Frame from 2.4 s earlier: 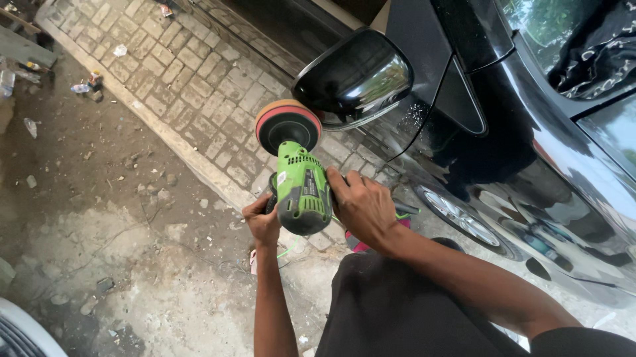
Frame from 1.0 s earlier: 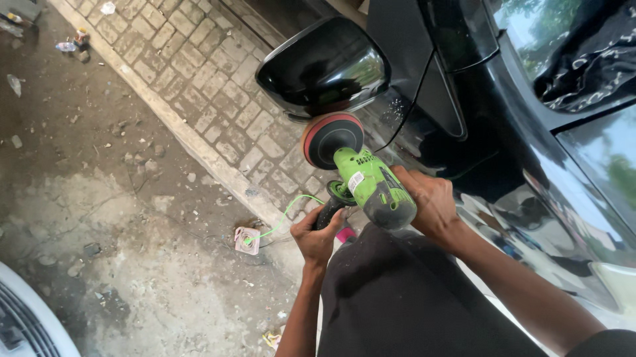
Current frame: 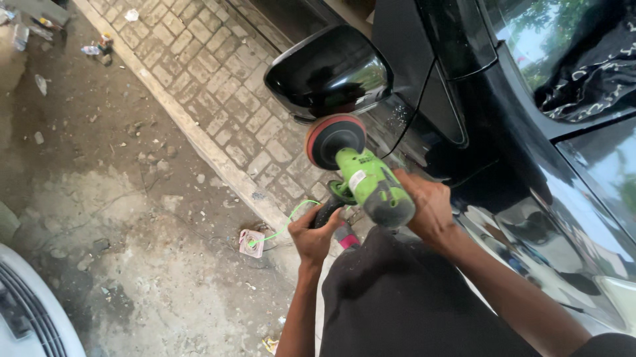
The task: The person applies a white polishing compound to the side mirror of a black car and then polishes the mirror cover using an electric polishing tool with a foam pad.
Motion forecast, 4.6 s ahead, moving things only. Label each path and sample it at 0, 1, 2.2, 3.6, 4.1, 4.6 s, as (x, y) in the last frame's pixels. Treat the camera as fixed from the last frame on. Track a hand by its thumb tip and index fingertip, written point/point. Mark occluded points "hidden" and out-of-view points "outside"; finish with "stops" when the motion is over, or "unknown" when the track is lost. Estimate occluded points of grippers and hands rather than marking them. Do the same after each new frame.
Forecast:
green electric polisher with orange foam pad: (362, 175) (347, 167) (346, 147) (371, 148) (345, 156) (400, 136)
left hand: (339, 211)/(329, 204) (316, 203)/(304, 192) (310, 184)/(298, 176) (336, 188)/(319, 180) (314, 198)/(302, 193) (358, 176)/(340, 172)
right hand: (387, 193)/(391, 177) (363, 193)/(372, 167) (365, 179)/(373, 153) (384, 188)/(388, 178) (372, 188)/(372, 166) (408, 166)/(409, 166)

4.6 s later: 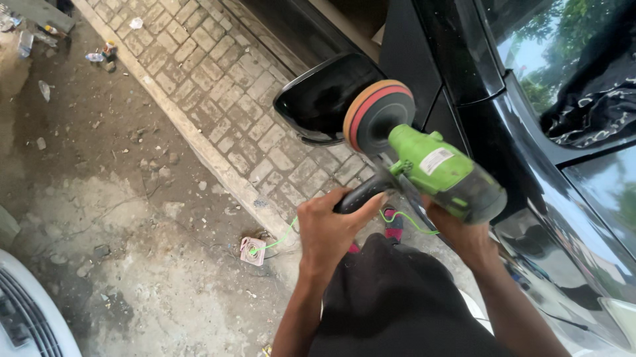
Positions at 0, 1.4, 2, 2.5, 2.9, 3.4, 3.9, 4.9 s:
green electric polisher with orange foam pad: (419, 156) (368, 162) (385, 157) (327, 170) (369, 156) (373, 171) (352, 178) (356, 131)
left hand: (379, 199)/(359, 193) (327, 208)/(304, 202) (347, 200)/(325, 197) (297, 220)/(281, 218) (332, 204)/(313, 204) (334, 215)/(313, 210) (319, 225)/(302, 221) (317, 194)/(312, 199)
right hand: (426, 185)/(426, 184) (394, 210)/(390, 187) (403, 204)/(405, 184) (367, 216)/(373, 188) (395, 208)/(398, 194) (391, 215)/(389, 198) (392, 222)/(393, 210) (382, 181)/(413, 171)

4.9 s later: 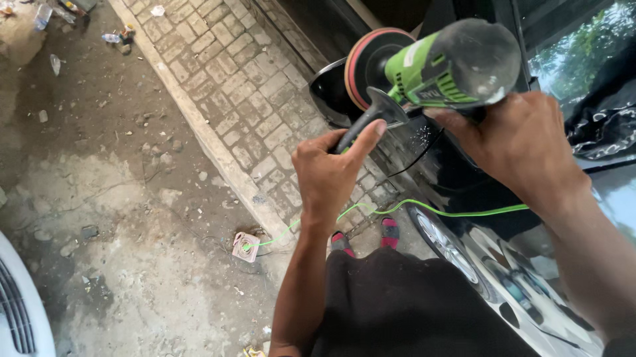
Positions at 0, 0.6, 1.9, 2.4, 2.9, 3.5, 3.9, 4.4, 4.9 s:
green electric polisher with orange foam pad: (422, 71) (356, 80) (307, 156) (346, 166) (398, 166) (432, 157) (457, 154) (488, 142) (487, 138)
left hand: (378, 126)/(364, 140) (317, 132)/(314, 149) (298, 194)/(301, 200) (327, 195)/(315, 187) (370, 192)/(352, 183) (415, 184)/(393, 173) (444, 182)/(420, 173) (490, 172)/(467, 159) (482, 169)/(461, 156)
right hand: (439, 121)/(465, 120) (368, 120)/(401, 104) (340, 172)/(349, 155) (379, 190)/(382, 165) (404, 185)/(414, 175) (436, 175)/(433, 161) (457, 165)/(456, 156) (459, 168)/(461, 162) (462, 168)/(470, 156)

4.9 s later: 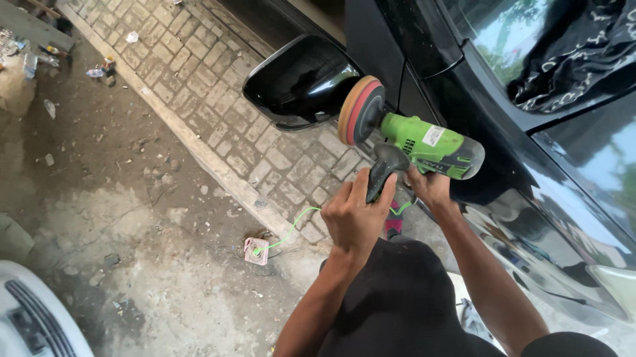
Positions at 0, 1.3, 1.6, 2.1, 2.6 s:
green electric polisher with orange foam pad: (411, 136) (366, 161) (323, 174) (357, 156) (337, 170)
left hand: (390, 179)/(367, 170) (319, 197)/(298, 188) (286, 209)/(265, 198) (313, 191)/(294, 181) (299, 204)/(277, 190)
right hand: (407, 163)/(415, 149) (372, 199)/(377, 182) (340, 205)/(342, 181) (361, 196)/(365, 175) (342, 207)/(352, 169)

